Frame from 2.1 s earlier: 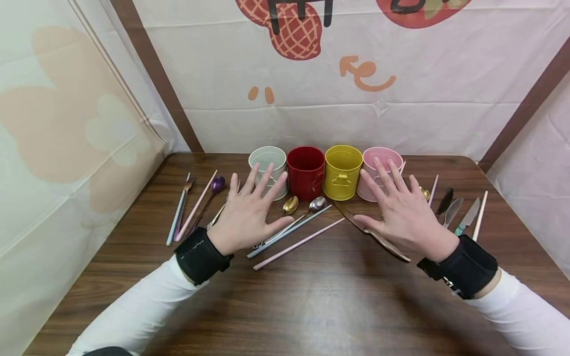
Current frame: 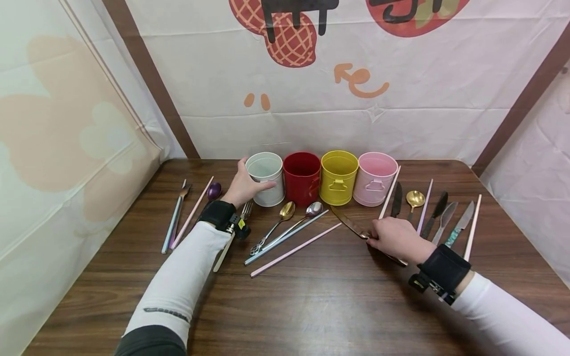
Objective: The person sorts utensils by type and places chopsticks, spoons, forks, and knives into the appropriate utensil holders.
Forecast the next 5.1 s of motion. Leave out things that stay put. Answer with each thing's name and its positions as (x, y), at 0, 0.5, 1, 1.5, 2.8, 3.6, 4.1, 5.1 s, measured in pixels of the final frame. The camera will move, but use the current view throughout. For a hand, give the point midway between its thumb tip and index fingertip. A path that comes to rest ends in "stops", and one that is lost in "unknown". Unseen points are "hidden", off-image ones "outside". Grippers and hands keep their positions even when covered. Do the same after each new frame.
copper-gold table knife: (366, 236) (365, 237) (366, 230) (371, 231) (335, 100) (284, 139) (278, 149) (268, 154)
right hand: (360, 239) (363, 241) (365, 237) (364, 234) (320, 120) (269, 147) (266, 157) (269, 154)

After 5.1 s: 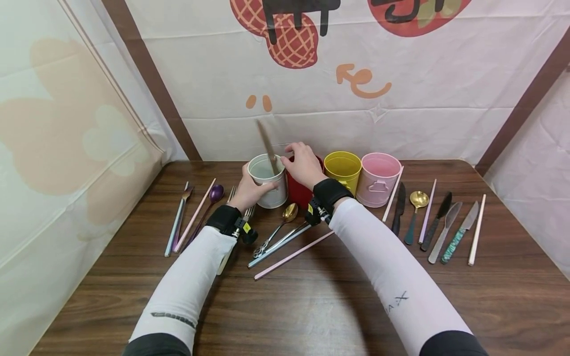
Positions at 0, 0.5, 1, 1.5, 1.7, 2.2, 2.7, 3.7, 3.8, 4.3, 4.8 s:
copper-gold table knife: (271, 155) (251, 166) stops
black pointed knife: (399, 212) (399, 212) (399, 212) (399, 212) (399, 212) (399, 212) (398, 215) (399, 214) (399, 214) (406, 215) (411, 216)
right hand: (271, 155) (296, 136) (353, 122) (396, 160) (398, 188) (393, 212) (396, 222) (387, 224) (387, 223) (391, 224) (395, 223)

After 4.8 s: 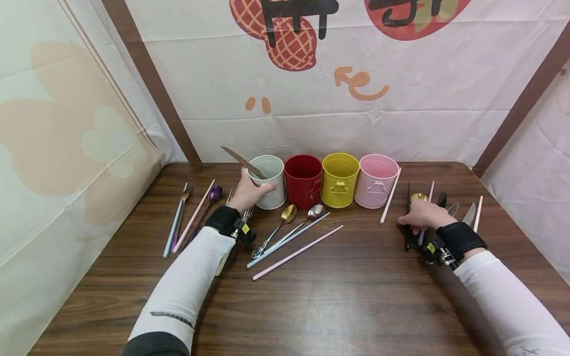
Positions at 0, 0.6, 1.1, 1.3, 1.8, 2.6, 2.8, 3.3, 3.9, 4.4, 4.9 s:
black pointed knife: (408, 217) (428, 174) (418, 111) (402, 86) (343, 96) (285, 140) (279, 147) (277, 160) (263, 160) stops
right hand: (393, 224) (413, 189) (399, 132) (378, 106) (321, 110) (271, 150) (267, 158) (266, 170) (267, 162) (290, 145) (349, 146)

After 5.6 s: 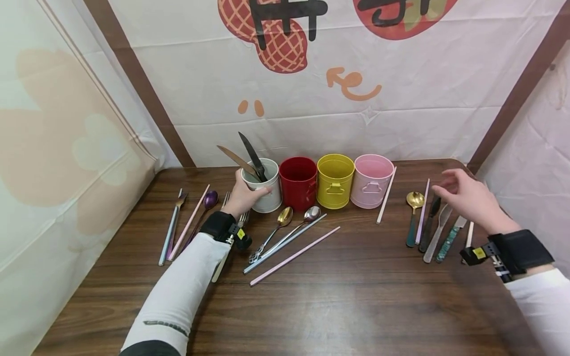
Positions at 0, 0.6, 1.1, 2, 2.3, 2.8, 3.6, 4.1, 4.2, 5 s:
silver table knife: (437, 233) (437, 233) (438, 232) (439, 235) (440, 235) (440, 235) hidden hidden hidden (395, 142)
teal-handled knife: (452, 233) (452, 233) (447, 244) (448, 244) (455, 234) (456, 234) (459, 232) stops
right hand: (425, 180) (429, 233) (427, 235) (430, 237) (429, 236) (425, 234) unknown

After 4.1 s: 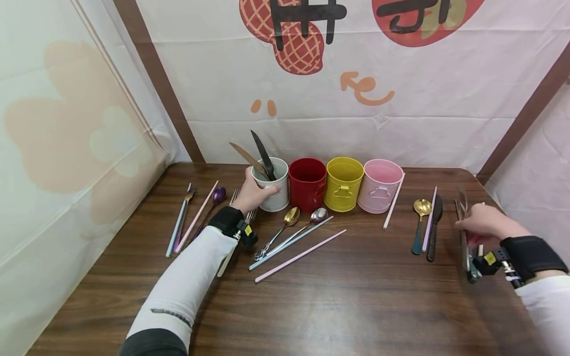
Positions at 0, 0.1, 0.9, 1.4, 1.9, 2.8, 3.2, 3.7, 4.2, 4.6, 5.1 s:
silver table knife: hidden hidden (409, 149) (365, 103) (314, 114) (283, 152) (281, 157) (268, 157) stops

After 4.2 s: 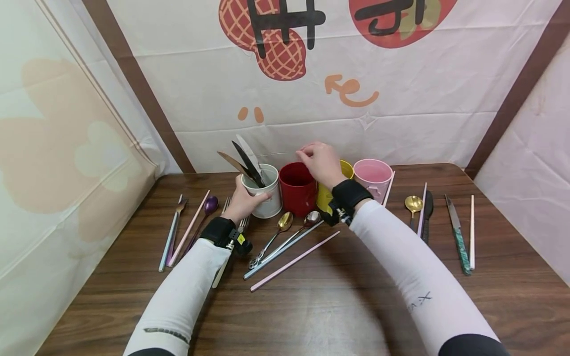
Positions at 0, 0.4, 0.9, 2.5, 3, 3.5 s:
right hand: (286, 156) (337, 138) (403, 158) unknown

